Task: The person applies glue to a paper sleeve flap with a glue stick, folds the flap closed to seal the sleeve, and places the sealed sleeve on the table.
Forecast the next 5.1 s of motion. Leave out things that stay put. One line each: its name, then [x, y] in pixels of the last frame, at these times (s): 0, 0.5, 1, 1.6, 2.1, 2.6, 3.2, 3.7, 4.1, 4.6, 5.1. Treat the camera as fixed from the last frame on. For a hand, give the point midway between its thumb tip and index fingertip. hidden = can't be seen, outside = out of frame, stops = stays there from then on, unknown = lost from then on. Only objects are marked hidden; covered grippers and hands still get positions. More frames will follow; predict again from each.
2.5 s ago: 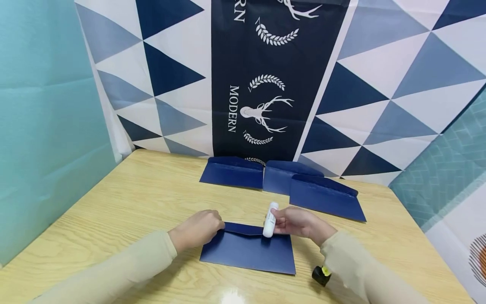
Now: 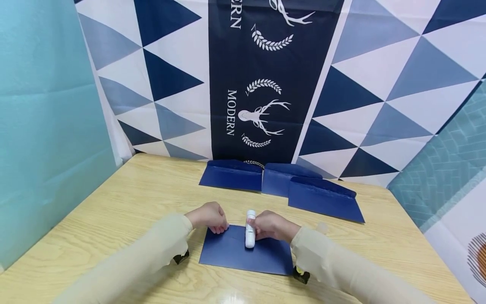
white glue stick: [251, 229] [262, 225] [275, 229] [274, 229] [255, 229] [256, 230] [249, 226] [247, 224] [249, 223] [274, 227] [278, 226]
left hand: [234, 228] [233, 229] [237, 228] [253, 239] [250, 237] [249, 230] [246, 229] [242, 229] [235, 229] [237, 230] [239, 227]
right hand: [257, 225] [266, 221] [279, 223] [278, 223] [259, 225] [260, 226] [253, 222] [252, 219] [256, 216] [279, 223] [282, 221]

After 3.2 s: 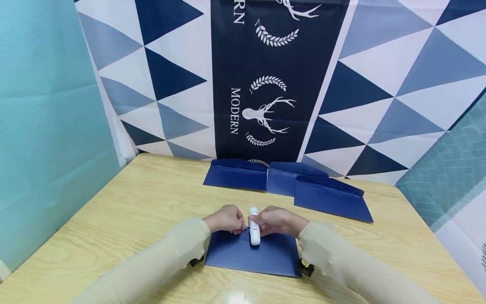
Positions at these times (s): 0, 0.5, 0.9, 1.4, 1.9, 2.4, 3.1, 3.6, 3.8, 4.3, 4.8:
white glue stick: [254, 226] [252, 225] [254, 223] [280, 228] [284, 227] [293, 217] [304, 221] [299, 223] [296, 222] [296, 223] [294, 228]
blue paper envelope: [253, 251] [255, 250] [260, 252] [263, 255] [267, 254] [267, 251] [251, 242] [243, 227] [241, 216] [235, 196] [218, 185]
left hand: [251, 230] [247, 230] [240, 230] [242, 231] [244, 228] [237, 234] [229, 229] [215, 219] [209, 211] [196, 199] [180, 188]
right hand: [259, 223] [258, 219] [261, 217] [285, 224] [288, 222] [297, 210] [309, 212] [306, 213] [303, 213] [303, 214] [300, 219]

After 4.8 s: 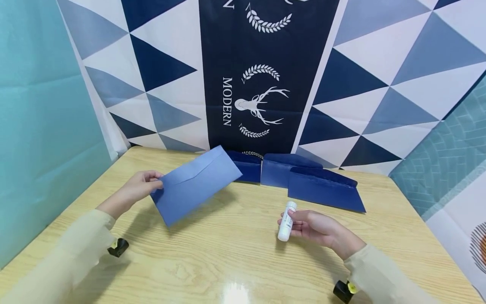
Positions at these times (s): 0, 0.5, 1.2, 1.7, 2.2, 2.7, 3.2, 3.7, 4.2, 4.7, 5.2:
white glue stick: [287, 221] [287, 222] [283, 221] [284, 222] [286, 223] [285, 223] [279, 221] stops
blue paper envelope: [195, 185] [169, 171] [159, 184] [161, 186] [165, 190] [156, 187] stops
blue paper envelope: [246, 168] [246, 168] [246, 168] [246, 168] [246, 168] [246, 168] [246, 168] [246, 168] [232, 162] [233, 165] [227, 173]
left hand: [171, 183] [147, 176] [142, 190] [144, 191] [145, 196] [153, 190] [183, 171] [207, 154] [217, 156] [218, 159] [215, 162]
right hand: [293, 212] [294, 213] [290, 212] [290, 213] [292, 213] [292, 213] [286, 212] stops

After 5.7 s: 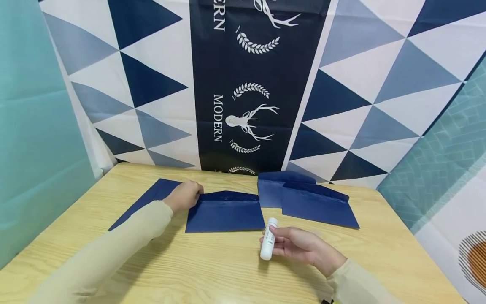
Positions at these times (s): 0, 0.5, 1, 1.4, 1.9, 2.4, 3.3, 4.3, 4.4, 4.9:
white glue stick: [269, 239] [268, 239] [266, 239] [262, 231] [255, 227] [233, 228] [207, 229] [210, 228] [211, 228] [221, 228]
blue paper envelope: [225, 214] [224, 234] [232, 256] [240, 259] [239, 259] [241, 260] [235, 259] stops
left hand: [208, 195] [207, 211] [212, 226] [216, 231] [208, 235] [211, 234] [206, 234] [206, 237] stops
right hand: [275, 228] [274, 229] [271, 228] [267, 221] [261, 218] [238, 221] [212, 227] [215, 227] [216, 227] [226, 226]

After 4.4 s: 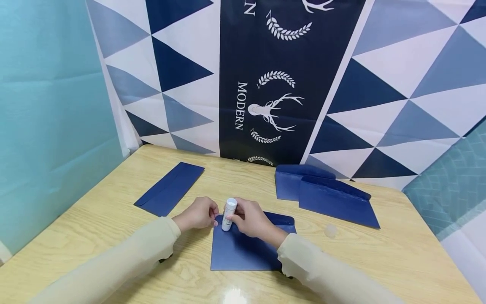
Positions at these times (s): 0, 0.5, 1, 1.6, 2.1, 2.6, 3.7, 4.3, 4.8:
white glue stick: [229, 215] [239, 215] [251, 216] [269, 218] [280, 219] [291, 219] [292, 218] [294, 216] [281, 212]
right hand: [234, 214] [244, 214] [257, 215] [275, 215] [286, 216] [297, 216] [295, 216] [299, 214] [288, 210]

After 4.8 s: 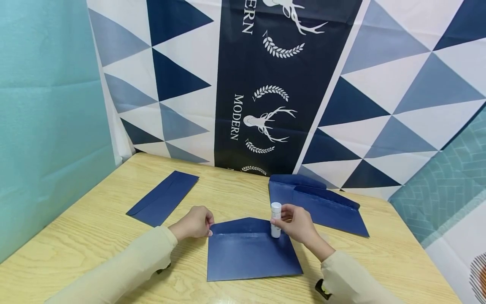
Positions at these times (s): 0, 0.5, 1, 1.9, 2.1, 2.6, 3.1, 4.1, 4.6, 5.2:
white glue stick: [276, 220] [239, 220] [224, 224] [228, 226] [233, 225] [243, 225] [258, 225] [285, 225] [290, 224] [275, 214]
right hand: [282, 217] [244, 218] [229, 223] [232, 226] [237, 226] [249, 226] [264, 225] [291, 224] [295, 224] [281, 213]

